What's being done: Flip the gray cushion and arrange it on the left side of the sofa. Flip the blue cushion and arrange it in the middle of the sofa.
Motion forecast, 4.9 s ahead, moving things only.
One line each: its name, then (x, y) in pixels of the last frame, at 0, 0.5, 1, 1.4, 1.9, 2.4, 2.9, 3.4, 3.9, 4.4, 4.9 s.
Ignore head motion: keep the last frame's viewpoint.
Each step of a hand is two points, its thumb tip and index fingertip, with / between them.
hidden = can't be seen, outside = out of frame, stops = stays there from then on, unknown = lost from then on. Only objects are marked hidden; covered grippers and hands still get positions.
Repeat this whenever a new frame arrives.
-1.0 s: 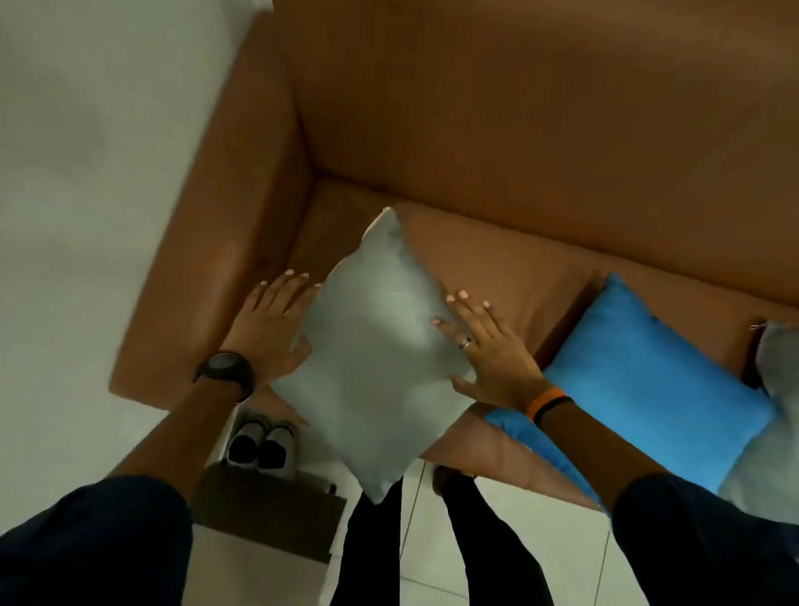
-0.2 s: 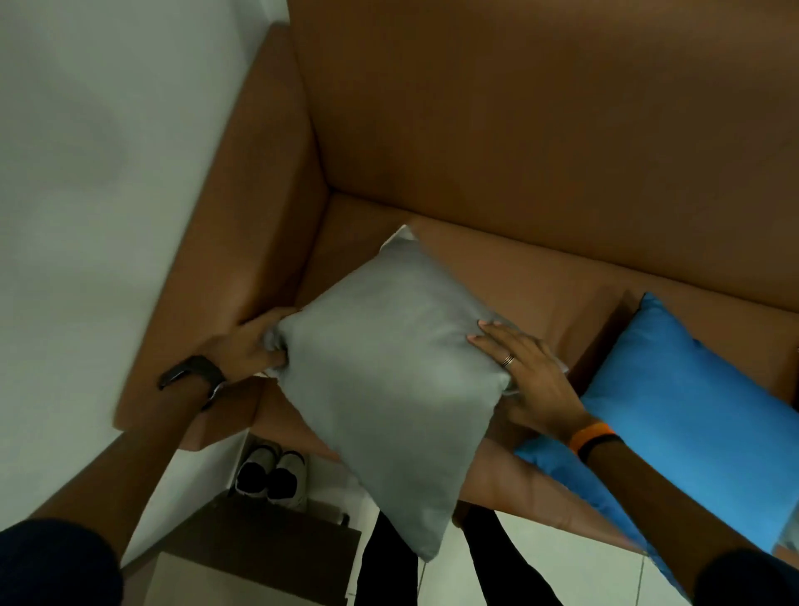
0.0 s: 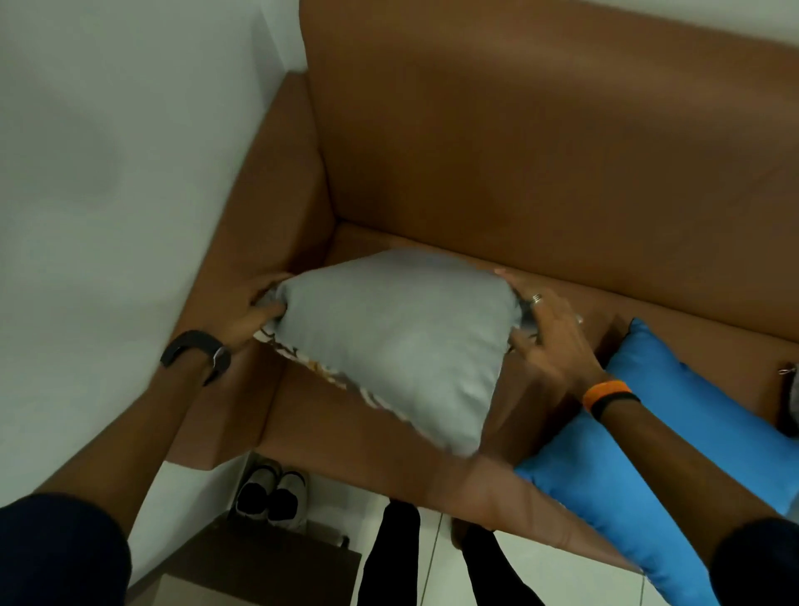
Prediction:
gray cushion with cream floral side: (397, 340) (407, 183) (406, 181) (415, 191) (407, 175) (417, 182) (410, 205) stops
blue cushion with fan-patterned side: (668, 456) (668, 456) (668, 456) (668, 456) (668, 456) (668, 456) (668, 456) (668, 456) (736, 444) (750, 298) (736, 264)
left hand: (286, 301)/(293, 278) (329, 202)/(281, 165) (320, 197)/(277, 144) (377, 208)/(344, 150) (361, 190)/(316, 137) (363, 207)/(304, 159) (488, 370)/(512, 343) (580, 426)/(590, 385) (569, 357)/(576, 346) (689, 364)/(658, 274) (639, 297)/(621, 238)
right hand: (505, 320)/(500, 272) (506, 171)/(509, 151) (492, 163)/(504, 133) (474, 182)/(505, 138) (476, 164)/(493, 158) (475, 190)/(526, 142) (627, 366)/(610, 323) (743, 520)/(723, 472) outside outside outside

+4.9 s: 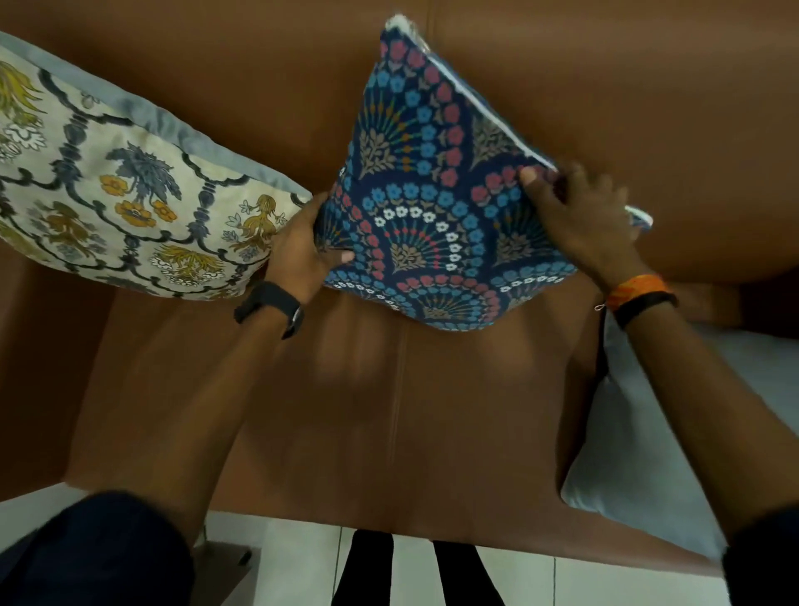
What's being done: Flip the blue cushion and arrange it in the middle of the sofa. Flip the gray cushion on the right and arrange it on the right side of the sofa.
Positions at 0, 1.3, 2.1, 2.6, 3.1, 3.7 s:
blue cushion with fan-patterned side: (443, 200) (491, 186) (461, 206) (462, 212) stops
gray cushion with cream floral side: (693, 431) (693, 431) (693, 431) (693, 431) (693, 431) (672, 350)
left hand: (355, 253)/(326, 193) (398, 234)/(354, 167) (417, 268)/(369, 187) (558, 415)/(611, 379) (735, 560)/(749, 474) (698, 366)/(669, 316)
right hand: (527, 173)/(550, 166) (630, 224)/(626, 218) (499, 248)/(540, 186) (782, 429)/(757, 380) outside outside

